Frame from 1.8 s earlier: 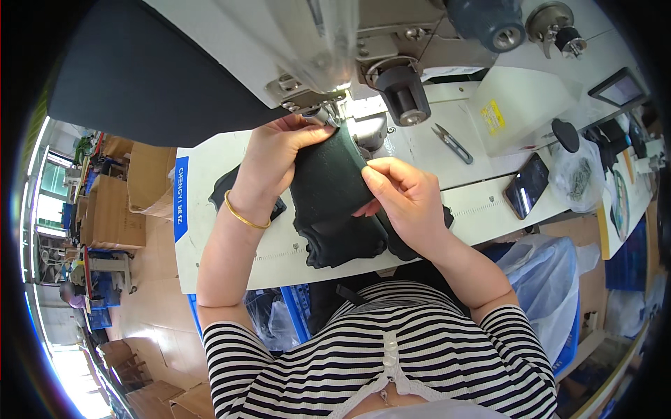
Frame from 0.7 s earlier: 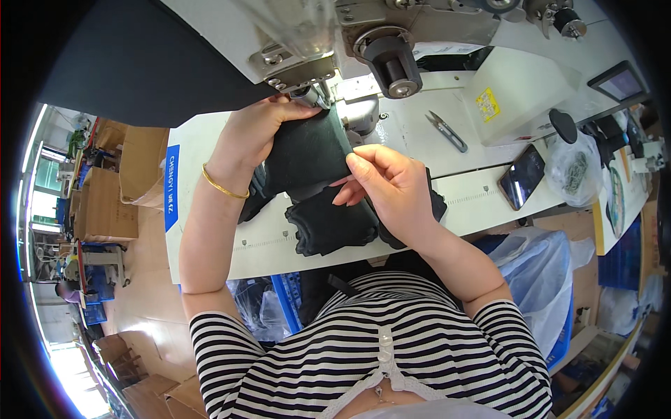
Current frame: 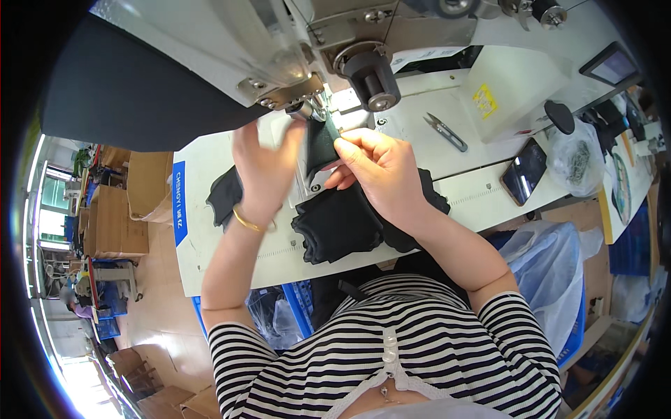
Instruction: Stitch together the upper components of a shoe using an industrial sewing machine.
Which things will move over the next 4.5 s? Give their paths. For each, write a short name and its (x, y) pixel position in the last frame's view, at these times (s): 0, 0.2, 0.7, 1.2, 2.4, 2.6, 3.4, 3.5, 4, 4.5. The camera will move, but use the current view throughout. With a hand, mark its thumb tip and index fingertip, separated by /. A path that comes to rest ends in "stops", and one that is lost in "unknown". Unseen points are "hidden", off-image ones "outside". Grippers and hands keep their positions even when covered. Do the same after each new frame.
black layered shoe upper piece: (320, 141) (323, 144) (323, 135) (321, 134) (317, 117) (313, 115) (313, 114) (312, 114) (286, 118) (225, 198)
black leather shoe piece: (401, 230) (401, 230) (401, 230) (401, 230) (401, 230) (401, 230) (401, 230) (401, 230) (401, 230) (383, 216)
left hand: (298, 123)/(276, 102) (330, 158)/(311, 132) (326, 162)/(334, 151) (323, 169)/(336, 156) (309, 146)/(313, 125) (309, 139)/(312, 120) (311, 130)/(310, 119) (310, 131)/(311, 121) (271, 130)/(277, 106) (302, 205)/(291, 191)
right hand: (339, 145)/(328, 149) (343, 151)/(334, 152) (351, 155)/(344, 159) (347, 153)/(343, 164) (344, 153)/(333, 162) (342, 156)/(330, 164) (350, 175)/(341, 181) (352, 181)/(345, 187) (412, 194)/(427, 168) (420, 191)/(427, 175)

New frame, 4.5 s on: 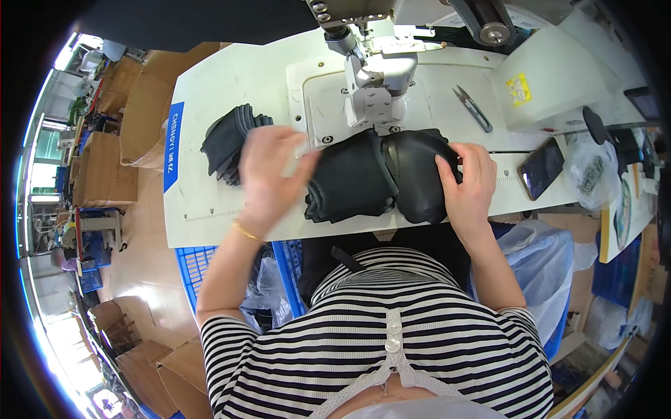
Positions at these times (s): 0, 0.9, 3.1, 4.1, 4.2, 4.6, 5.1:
black fabric lining piece: (349, 178) (356, 182) (368, 148) (350, 101) stops
black leather shoe piece: (419, 175) (422, 173) (388, 158) (354, 159) (355, 159) (347, 157) (350, 154)
left hand: (312, 155)/(302, 137) (355, 157)/(350, 151) (341, 114)/(343, 101) (343, 66)/(341, 62) (342, 66)/(341, 60) (341, 64)/(345, 59) (344, 72)/(333, 63)
right hand: (440, 162)/(452, 146) (455, 147)/(458, 139) (397, 157)/(391, 148) (386, 111)/(377, 109) (388, 111)/(377, 110) (383, 114)/(372, 111) (385, 129)/(371, 133)

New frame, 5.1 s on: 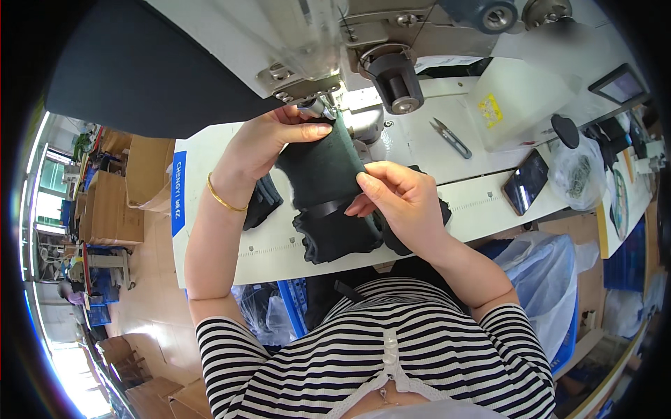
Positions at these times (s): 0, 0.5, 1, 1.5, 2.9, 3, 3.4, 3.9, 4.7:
black fabric lining piece: (321, 163) (315, 154) (328, 143) (334, 138) (328, 130) (328, 128) (327, 115) stops
black leather shoe piece: (327, 207) (323, 193) (328, 170) hidden hidden hidden hidden hidden hidden
left hand: (323, 128)/(313, 120) (319, 121)/(324, 106) (311, 120)/(293, 96) (335, 161)/(326, 135) (323, 168)/(335, 148) (324, 169)/(332, 144) (319, 150)/(325, 126) (318, 136)/(323, 117) (321, 132)/(323, 120)
right hand: (362, 177)/(351, 181) (356, 165)/(345, 165) (344, 147)/(335, 143) (358, 153)/(346, 150) (352, 153)/(350, 168) (351, 151)/(346, 165) (353, 148)/(342, 157) (348, 157)/(338, 166) (360, 183)/(356, 185)

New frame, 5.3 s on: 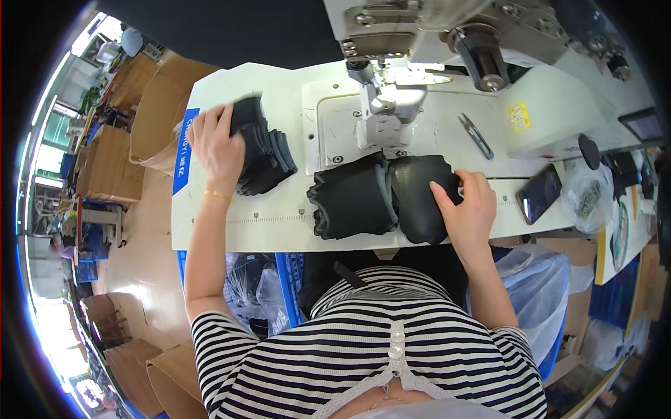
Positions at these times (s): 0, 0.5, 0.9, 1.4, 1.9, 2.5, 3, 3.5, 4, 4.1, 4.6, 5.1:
black fabric lining piece: (244, 124) (239, 145) stops
black fabric lining piece: (352, 197) (352, 197) (352, 197) (374, 203) (375, 202) (402, 211) (413, 196) (407, 181) (401, 168) (397, 163) (381, 127) (378, 124)
black leather shoe piece: (423, 197) (423, 197) (419, 197) (422, 197) (421, 197) (415, 210) (404, 203) (390, 188) (384, 182) (383, 178) (361, 188) (354, 188)
left hand: (226, 131)/(230, 104) (368, 182)/(365, 165) (367, 180)/(358, 172) (367, 181)/(360, 171) (366, 181)/(361, 173) (380, 183)/(378, 176) (382, 170)/(378, 157) (367, 155)/(363, 146) (358, 137)/(357, 130) (357, 133)/(356, 127) (362, 92)/(361, 88) (360, 93)/(355, 86)
right hand: (435, 188)/(459, 175) (446, 188)/(451, 178) (449, 187)/(451, 175) (451, 176)/(457, 174) (450, 179)/(455, 176) (402, 188)/(399, 174) (401, 180)/(401, 171) (405, 184)/(403, 171) (403, 179)/(400, 175) (402, 177)/(400, 173) (402, 139)/(391, 140) (400, 139)/(388, 139)

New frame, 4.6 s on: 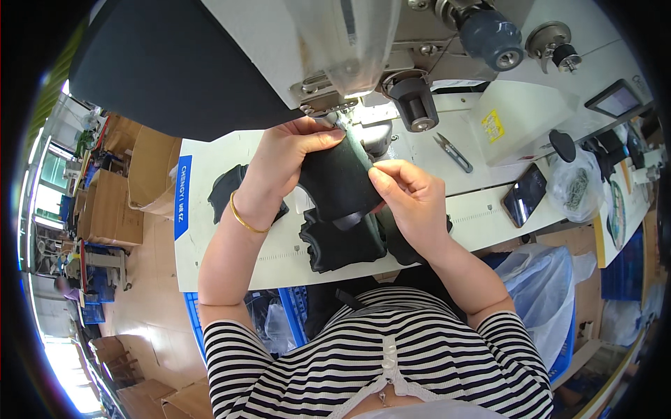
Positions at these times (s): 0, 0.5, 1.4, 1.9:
black leather shoe piece: (346, 221) (340, 222) (339, 214) (332, 203)
right hand: (375, 173)/(366, 174) (374, 173)/(364, 174) (373, 191)/(361, 190) (369, 177)/(357, 177)

